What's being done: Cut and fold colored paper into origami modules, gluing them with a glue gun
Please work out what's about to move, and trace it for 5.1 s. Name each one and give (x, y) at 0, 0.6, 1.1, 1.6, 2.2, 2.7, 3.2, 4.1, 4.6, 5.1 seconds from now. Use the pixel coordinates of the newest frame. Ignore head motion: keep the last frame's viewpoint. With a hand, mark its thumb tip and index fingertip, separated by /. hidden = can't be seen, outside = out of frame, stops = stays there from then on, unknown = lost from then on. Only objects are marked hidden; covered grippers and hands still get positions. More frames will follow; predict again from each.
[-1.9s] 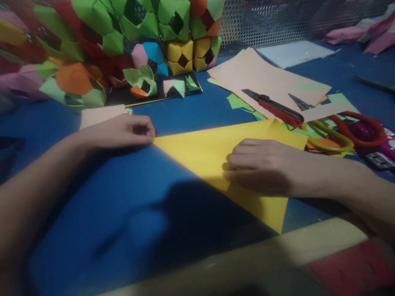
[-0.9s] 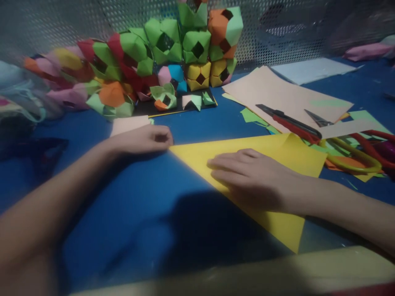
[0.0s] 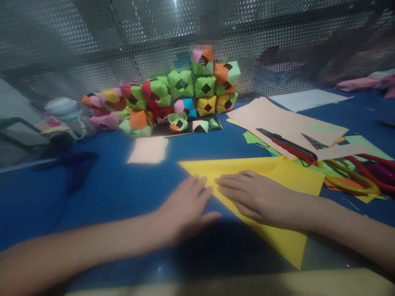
yellow paper sheet: (264, 193) (260, 195) (257, 198) (255, 201) (257, 191) (256, 189) (257, 190) (255, 192) (255, 188) (259, 194)
left hand: (220, 217)/(210, 192) (245, 210)/(226, 188) (248, 211)/(228, 191) (244, 209)/(225, 193) (234, 206)/(221, 195) (234, 205)/(220, 195) (236, 206)/(222, 195) (234, 207)/(220, 193) (232, 205)/(220, 195) (236, 205)/(221, 194)
right hand: (234, 199)/(217, 192) (222, 180)/(209, 180) (200, 178)/(188, 175) (195, 172)/(182, 173) (241, 167)/(226, 167) (286, 162)/(267, 163) (245, 159)/(230, 157) (210, 173)/(197, 166) (263, 158)/(251, 146) (227, 181)/(210, 169)

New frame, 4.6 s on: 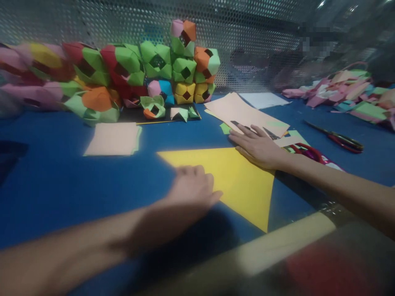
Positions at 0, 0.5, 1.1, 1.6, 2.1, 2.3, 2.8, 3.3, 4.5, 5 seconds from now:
yellow paper sheet: (231, 175) (235, 179) (235, 181) (232, 176) (234, 176) (232, 174) (181, 86) (180, 110) (192, 169) (191, 151)
left hand: (213, 192)/(201, 185) (216, 192)/(202, 184) (218, 192)/(200, 179) (214, 192)/(201, 186) (217, 192)/(200, 184) (214, 198)/(200, 190) (223, 178)/(237, 167) (165, 106)/(169, 110) (155, 180)/(158, 181) (154, 158)/(148, 164)
right hand: (237, 148)/(226, 138) (208, 171)/(191, 160) (182, 165)/(165, 156) (236, 156)/(223, 147) (237, 150)/(235, 151) (236, 146)/(238, 150) (252, 118)/(241, 126) (263, 99)/(243, 101) (218, 169)/(208, 169) (214, 162)/(216, 173)

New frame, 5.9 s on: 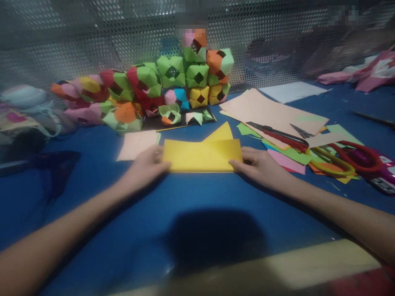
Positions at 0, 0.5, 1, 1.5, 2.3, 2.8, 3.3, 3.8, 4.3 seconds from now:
left hand: (172, 163)/(167, 155) (171, 166)/(168, 154) (170, 170)/(168, 157) (170, 167)/(169, 157) (170, 166)/(168, 157) (169, 167)/(170, 162) (175, 169)/(189, 168) (177, 171)/(196, 171) (154, 171)/(171, 175)
right hand: (230, 161)/(241, 172) (230, 163)/(250, 172) (228, 167)/(250, 174) (229, 165)/(248, 173) (232, 162)/(240, 170) (231, 163)/(239, 169) (233, 163)/(217, 159) (223, 173)/(202, 172) (251, 171)/(233, 170)

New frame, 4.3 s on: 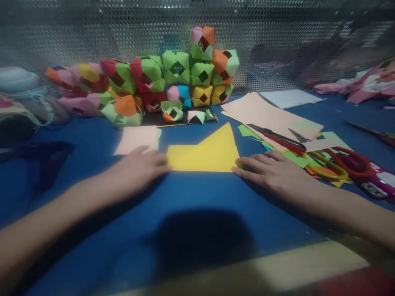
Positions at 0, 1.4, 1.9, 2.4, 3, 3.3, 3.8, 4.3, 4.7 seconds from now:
yellow paper sheet: (209, 154) (207, 153) (211, 151) (208, 153) (190, 176) (190, 171) (194, 163) (199, 163) (195, 163)
red and black utility knife: (279, 140) (279, 140) (279, 140) (279, 140) (279, 140) (277, 137) (262, 138) (251, 155) (260, 164)
left hand: (153, 167)/(170, 172) (182, 179)/(179, 177) (189, 161)/(187, 147) (187, 159)/(183, 145) (193, 199)/(199, 167) (190, 196)/(197, 174) (190, 189)/(194, 161) (189, 187)/(202, 157) (189, 186)/(192, 160)
right hand: (252, 171)/(233, 169) (236, 172)/(235, 178) (238, 170)/(234, 173) (236, 170)/(234, 174) (251, 146)/(245, 146) (268, 136)/(269, 138) (257, 140)/(249, 137) (247, 159)/(235, 156) (263, 168)/(248, 165)

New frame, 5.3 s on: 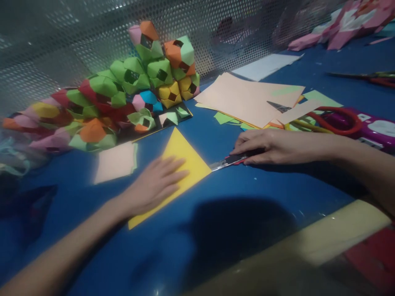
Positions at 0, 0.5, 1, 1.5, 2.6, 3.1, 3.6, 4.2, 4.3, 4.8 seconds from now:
red and black utility knife: (238, 160) (238, 161) (238, 161) (237, 164) hidden (239, 178) (234, 182) (227, 188) (225, 188) (220, 190)

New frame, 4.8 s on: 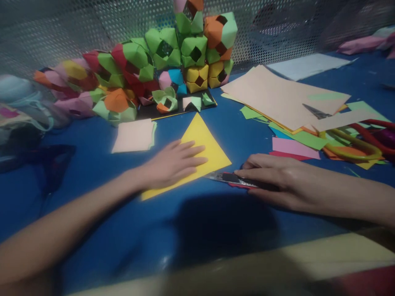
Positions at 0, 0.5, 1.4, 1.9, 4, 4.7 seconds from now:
red and black utility knife: (241, 181) (235, 183) (232, 187) (226, 189) (207, 196) (200, 200)
right hand: (251, 190)/(235, 187) (246, 193)/(233, 191) (241, 196)/(230, 197) (238, 199)/(227, 196) (220, 208)/(201, 198) (211, 213)/(198, 204)

